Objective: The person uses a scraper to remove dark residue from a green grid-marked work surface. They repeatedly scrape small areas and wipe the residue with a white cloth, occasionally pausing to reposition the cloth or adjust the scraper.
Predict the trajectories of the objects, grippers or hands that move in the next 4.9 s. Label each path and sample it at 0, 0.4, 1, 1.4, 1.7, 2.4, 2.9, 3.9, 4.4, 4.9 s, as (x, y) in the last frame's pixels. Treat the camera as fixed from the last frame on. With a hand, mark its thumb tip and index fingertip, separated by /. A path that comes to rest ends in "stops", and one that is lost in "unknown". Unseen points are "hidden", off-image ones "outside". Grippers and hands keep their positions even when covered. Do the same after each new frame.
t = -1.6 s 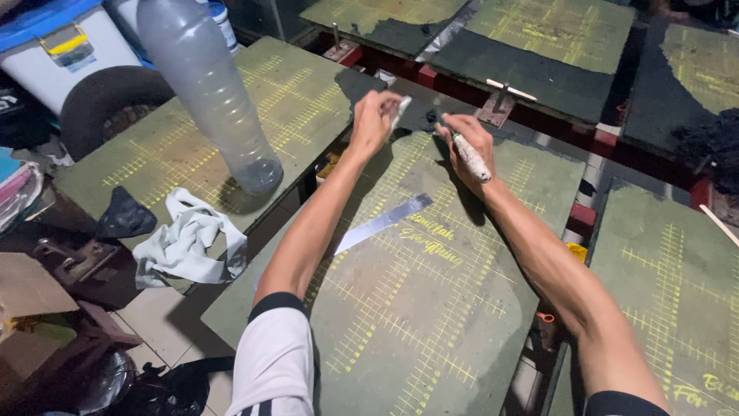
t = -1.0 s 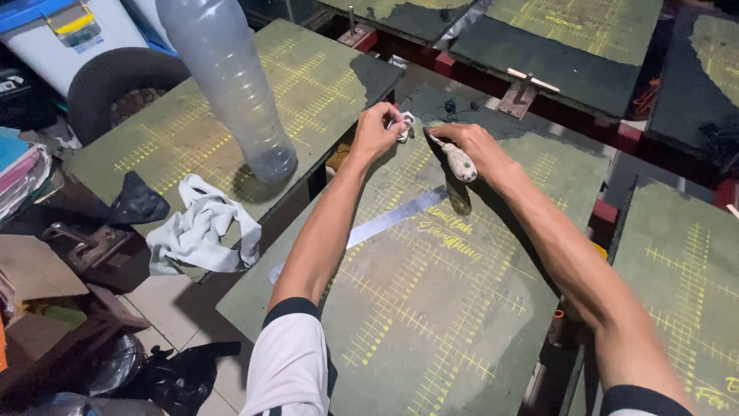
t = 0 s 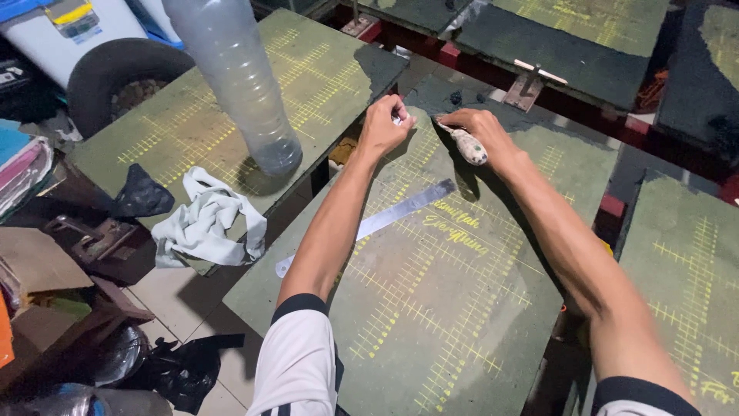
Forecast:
left hand: (412, 120)/(403, 118) (413, 124)/(409, 108) (412, 128)/(409, 107) (411, 126)/(410, 105) stops

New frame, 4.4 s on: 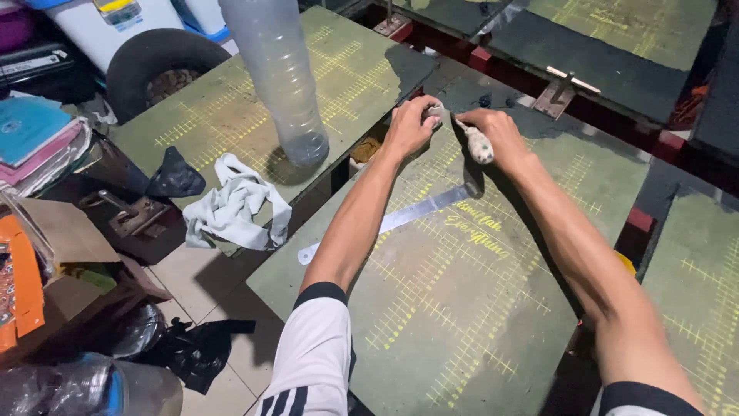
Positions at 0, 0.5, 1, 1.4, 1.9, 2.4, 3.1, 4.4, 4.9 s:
paint-stained scraper with white handle: (475, 141) (478, 138) (479, 153) (477, 166) (438, 177) (433, 163) stops
small white cloth scrap: (435, 111) (434, 112) (437, 116) (435, 116) (427, 99) (454, 96) (512, 83) (498, 104) (487, 127)
left hand: (436, 119)/(440, 104) (437, 120)/(439, 104) (437, 122)/(441, 106) (433, 103)/(438, 101) (436, 80)/(434, 81) (453, 69)/(456, 75) (480, 150)/(473, 149) (528, 256)/(520, 231) (522, 253)/(517, 227)
right hand: (461, 129)/(454, 121) (465, 127)/(456, 122) (466, 144)/(458, 136) (468, 151)/(460, 136) (463, 167)/(429, 132) (466, 77)/(461, 88) (511, 67)/(526, 61) (504, 100)/(502, 103) (489, 134)/(487, 114)

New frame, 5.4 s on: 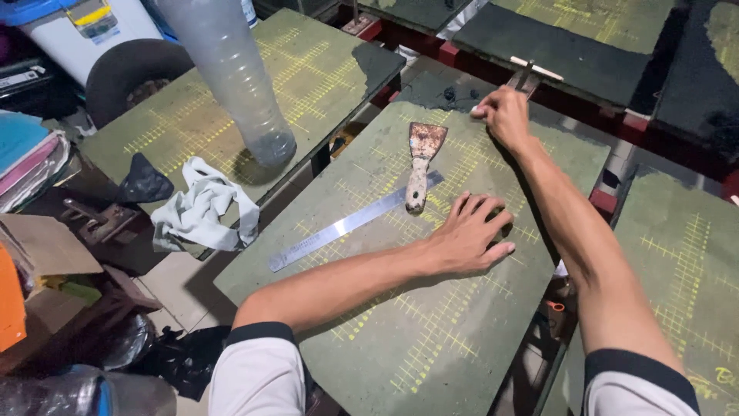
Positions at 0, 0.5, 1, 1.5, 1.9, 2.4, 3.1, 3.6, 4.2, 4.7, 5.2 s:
small white cloth scrap: (477, 111) (482, 111) (488, 117) (496, 116) (498, 101) (507, 120) (469, 119) (472, 111) (485, 98) (459, 121) (441, 108)
left hand: (512, 246)/(508, 221) (512, 239)/(508, 219) (516, 237)/(506, 215) (514, 236)/(508, 216) (515, 236)/(509, 216) (517, 236)/(510, 217) (517, 239)/(509, 215) (519, 236)/(509, 218) (488, 183)/(493, 176) (457, 115)/(444, 87) (430, 94)/(436, 97)
right hand: (474, 107)/(477, 108) (485, 104)/(483, 106) (488, 114)/(491, 113) (492, 120)/(497, 111) (500, 99)/(500, 97) (511, 125)/(511, 117) (469, 117)/(471, 116) (479, 109)/(479, 105) (483, 90)/(487, 88) (453, 106)/(456, 107) (451, 103)/(453, 101)

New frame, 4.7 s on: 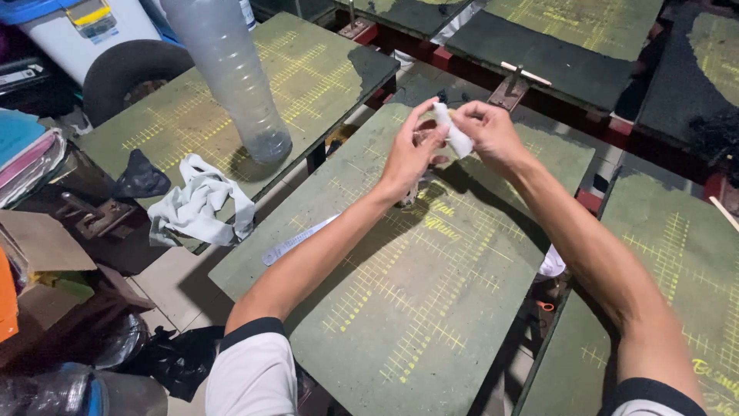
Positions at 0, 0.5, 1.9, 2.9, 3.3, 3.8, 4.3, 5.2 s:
paint-stained scraper with white handle: (410, 194) (410, 194) (468, 164) (462, 167) (454, 160) (465, 155) (469, 161) (493, 163)
small white cloth scrap: (453, 131) (435, 118) (380, 128) (384, 127) stops
left hand: (451, 125)/(438, 98) (424, 104)/(430, 107) (383, 119)/(386, 116) (389, 123)/(390, 119) stops
right hand: (447, 116)/(450, 116) (444, 112)/(447, 110) (479, 158)/(473, 144) (476, 154)/(474, 152) (479, 145)/(475, 139) (481, 148)/(482, 140) (478, 154)/(480, 146) (492, 148)/(487, 142)

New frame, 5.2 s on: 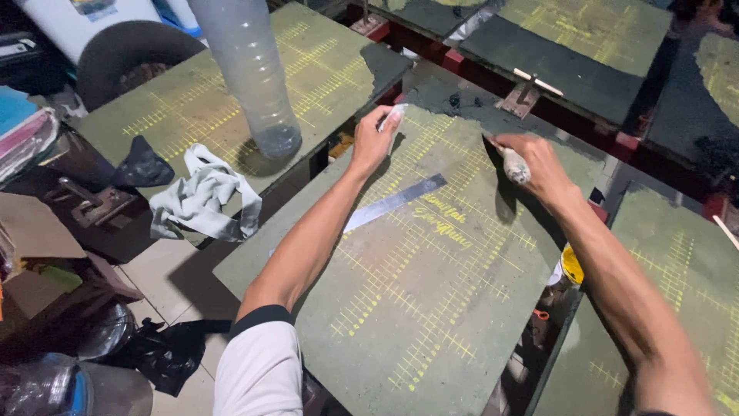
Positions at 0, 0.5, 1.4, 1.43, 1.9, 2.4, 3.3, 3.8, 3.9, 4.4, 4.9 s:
paint-stained scraper with white handle: (510, 162) (514, 168) (534, 159) (538, 160) (517, 170) (496, 174) (494, 189) (488, 188) (487, 187) (489, 186) (516, 179)
small white cloth scrap: (395, 120) (396, 124) (392, 124) (391, 125) (392, 118) (436, 111) (487, 132) (487, 131) (488, 124) (489, 134) (501, 134)
left hand: (397, 114)/(401, 112) (392, 116)/(401, 114) (388, 115)/(398, 111) (388, 115)/(397, 111) (389, 118)/(397, 105) (432, 118)/(436, 111) (477, 137)/(487, 137) (477, 125)/(481, 130) (482, 119)/(484, 120) (481, 125)/(484, 133) (483, 125)/(497, 133)
right hand: (498, 149)/(493, 143) (503, 156)/(499, 149) (522, 151)/(507, 141) (525, 151)/(509, 142) (496, 154)/(494, 143) (490, 160)/(473, 142) (481, 166)/(484, 158) (493, 161)/(475, 154) (500, 162)/(476, 152) (473, 163)/(476, 154) (497, 167)/(495, 160)

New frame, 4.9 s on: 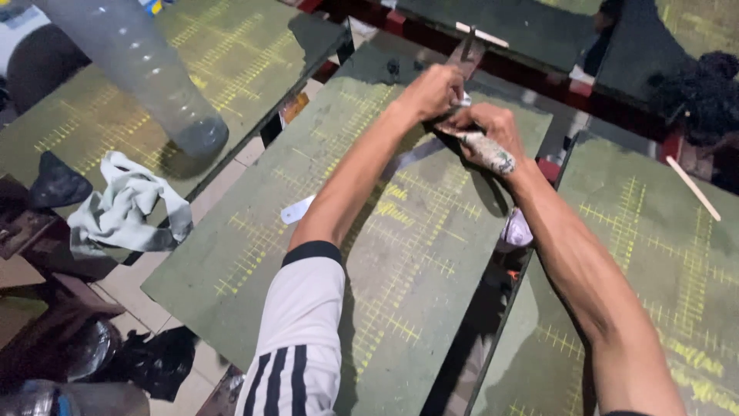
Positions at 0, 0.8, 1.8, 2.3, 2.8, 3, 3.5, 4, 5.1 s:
paint-stained scraper with white handle: (479, 147) (484, 146) (482, 149) (486, 151) (485, 147) (484, 135) (479, 132) (473, 128) (468, 135)
small white cloth scrap: (463, 101) (447, 89) (466, 103) (467, 99) (438, 75) (405, 102) (408, 107) (413, 101) (401, 79)
left hand: (444, 93)/(459, 100) (428, 91)/(441, 85) (456, 95)/(460, 103) (466, 109)/(462, 116) (434, 74)/(435, 73) (397, 90)/(399, 90) (425, 118)/(413, 102) (411, 106)/(410, 107) (402, 91)/(407, 80)
right hand: (458, 136)/(455, 129) (452, 135)/(462, 129) (456, 130)/(458, 128) (465, 129)/(465, 127) (466, 127)/(458, 114) (457, 125)/(453, 117) (465, 126)/(457, 111) (474, 119)/(458, 110) (461, 121)/(453, 108)

